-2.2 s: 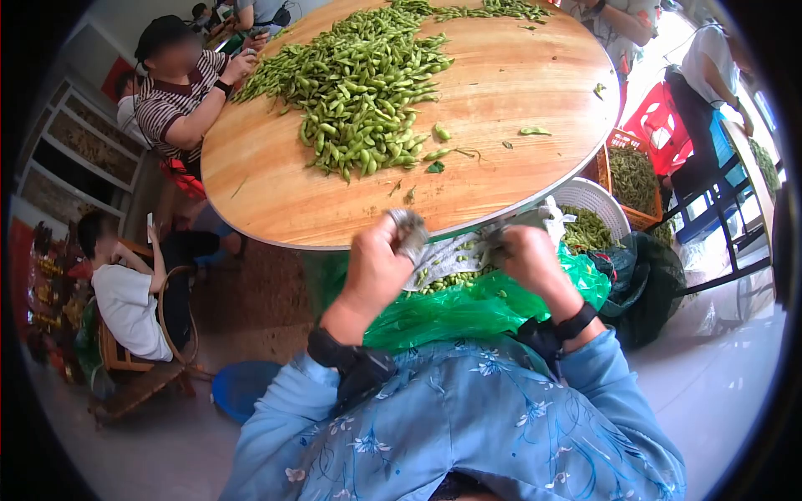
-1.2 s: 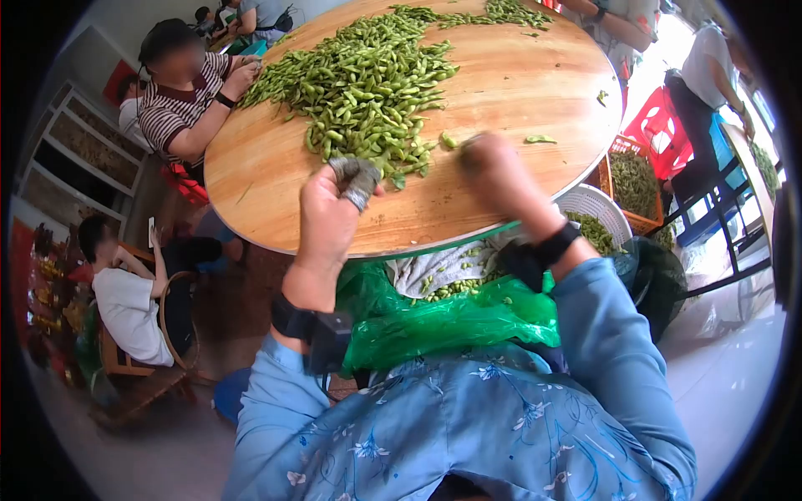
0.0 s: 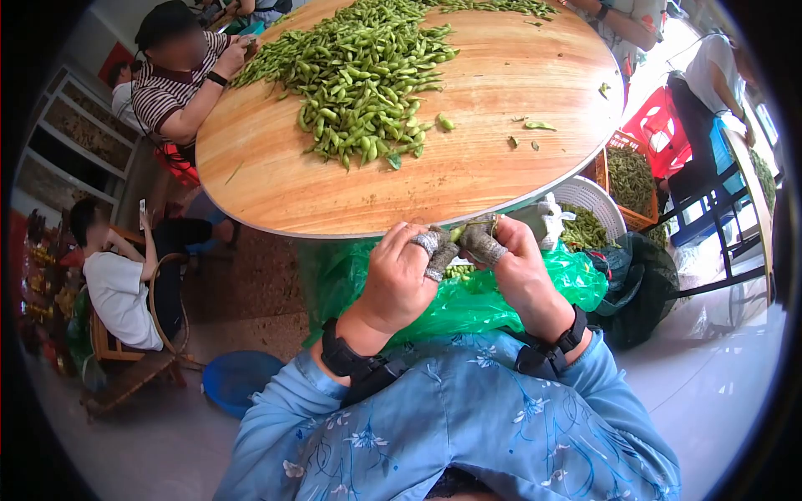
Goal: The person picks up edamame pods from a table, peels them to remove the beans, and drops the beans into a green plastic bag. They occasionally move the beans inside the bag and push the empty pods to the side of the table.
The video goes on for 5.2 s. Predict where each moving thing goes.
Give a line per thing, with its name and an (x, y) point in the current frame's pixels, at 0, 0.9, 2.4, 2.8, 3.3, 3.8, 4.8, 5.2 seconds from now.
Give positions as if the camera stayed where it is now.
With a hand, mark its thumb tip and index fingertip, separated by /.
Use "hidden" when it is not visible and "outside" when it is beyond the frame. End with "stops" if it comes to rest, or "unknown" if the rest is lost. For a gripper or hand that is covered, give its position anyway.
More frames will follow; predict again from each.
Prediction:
green edamame pod: (457, 233) (441, 250) (454, 254) (447, 257) (498, 238) hidden hidden hidden
left hand: (434, 253)/(436, 241) (459, 246)/(455, 245) (446, 261)/(458, 254) (448, 256)/(462, 252) (420, 274)/(430, 262) (415, 219)/(411, 210) (437, 216)/(437, 220) (448, 229)/(446, 226)
right hand: (465, 241)/(457, 239) (463, 245)/(455, 241) (464, 249)/(462, 253) (454, 261)/(450, 259) (489, 244)/(490, 240) (602, 206)/(602, 210) (470, 226)/(455, 221) (475, 232)/(462, 232)

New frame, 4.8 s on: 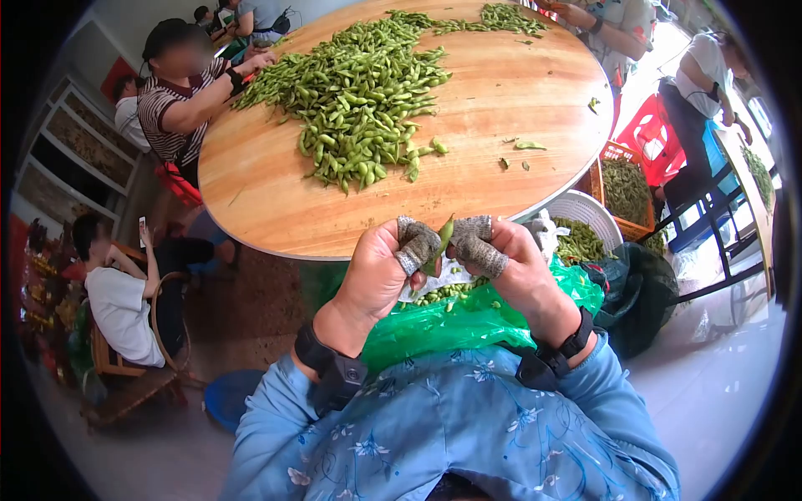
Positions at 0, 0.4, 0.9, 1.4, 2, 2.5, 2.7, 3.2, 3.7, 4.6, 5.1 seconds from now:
long green edamame pod: (444, 238) (454, 241) (448, 246) (462, 238) (443, 250) (444, 253) (438, 253) (434, 265) (441, 259) stops
left hand: (431, 239)/(431, 242) (442, 250)/(440, 247) (434, 253)/(433, 249) (363, 267)/(361, 247) (432, 274)/(442, 261) (436, 276)/(446, 262) (434, 276)/(443, 271) (333, 280)/(324, 247) (433, 285)/(430, 265) (430, 282)/(444, 280) (432, 276)/(441, 257)
right hand: (462, 248)/(448, 243) (466, 253)/(454, 253) (458, 255)/(452, 250) (482, 240)/(476, 241) (461, 264)/(450, 259) (455, 267)/(443, 260) (448, 263)/(438, 261) (444, 263)/(437, 259) (448, 269)/(441, 266) (458, 275)/(448, 270) (455, 266)/(448, 260)

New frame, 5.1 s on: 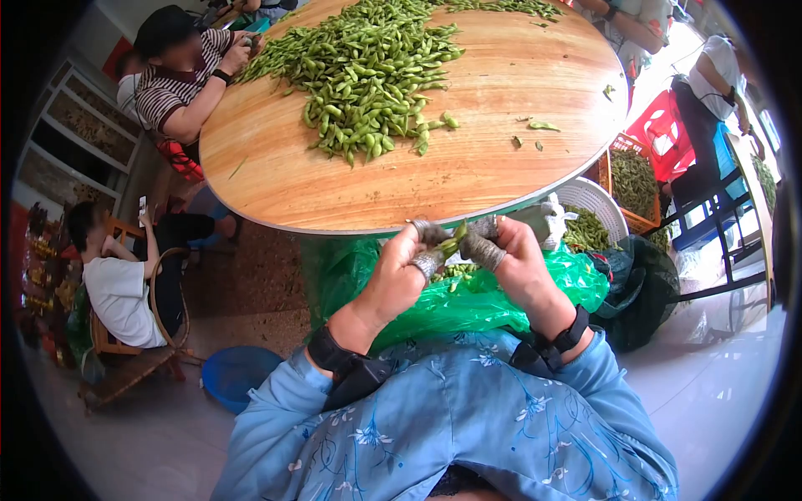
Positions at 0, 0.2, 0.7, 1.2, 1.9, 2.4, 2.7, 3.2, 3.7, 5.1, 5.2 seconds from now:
long green edamame pod: (455, 238) (452, 239) (449, 244) (455, 244) (455, 239) (443, 244) (454, 239) (520, 231) hidden hidden hidden
left hand: (440, 254)/(450, 234) (453, 252)/(460, 235) (439, 263)/(437, 243) (442, 270)/(440, 246) (443, 255)/(450, 244) (437, 244)/(443, 240) (437, 242)/(440, 233) (459, 254)/(456, 234) (466, 268)/(461, 240) (419, 282)/(417, 276) (416, 281)/(412, 276)
right hand: (465, 244)/(457, 238) (459, 251)/(454, 246) (468, 253)/(459, 242) (467, 249)/(456, 242) (465, 245)/(457, 241) (454, 260)/(450, 258) (469, 238)/(466, 234) (548, 235)/(540, 223) (477, 261)/(464, 255) (472, 231)/(471, 218) (463, 228)/(460, 214)

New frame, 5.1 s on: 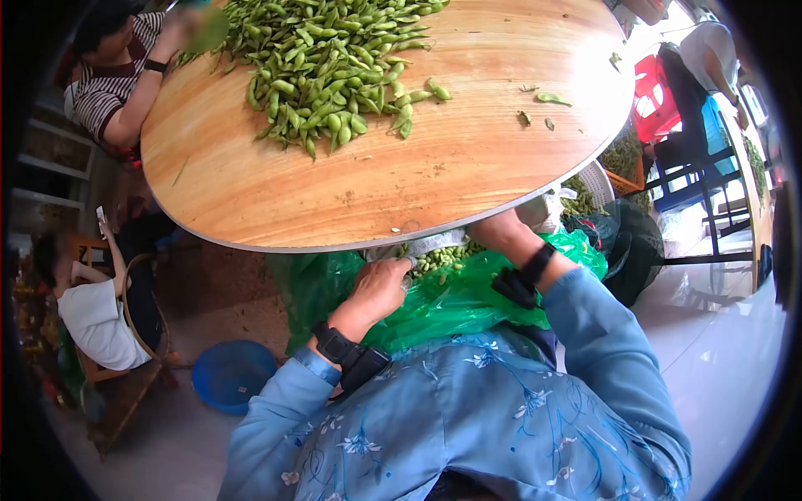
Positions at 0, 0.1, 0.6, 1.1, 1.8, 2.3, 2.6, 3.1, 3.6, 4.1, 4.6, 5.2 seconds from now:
short plump edamame pod: (437, 89) (437, 89) (437, 89) (437, 89) (437, 89) (437, 89) (437, 89) (444, 99) (423, 101) (464, 205) (455, 217) (458, 194)
left hand: (407, 281)/(403, 274) (403, 280)/(398, 274) (415, 297)/(415, 287) (398, 167)/(403, 152) (403, 137)/(404, 125) (404, 133)/(406, 119) (398, 134)/(401, 121) (462, 97)/(445, 86) (420, 103)/(425, 91) (480, 213)/(482, 196) (441, 246)/(455, 212) (422, 224)/(437, 203)
right hand: (460, 213)/(458, 198) (449, 210)/(445, 194) (530, 193)/(536, 180) (610, 233)/(604, 235) (460, 190)/(460, 173) (505, 197)/(507, 180) (589, 178)/(596, 172) (583, 233)/(580, 231) (550, 235)/(538, 223) (519, 217)/(500, 205) (520, 229)/(500, 223) (490, 202)/(471, 205)

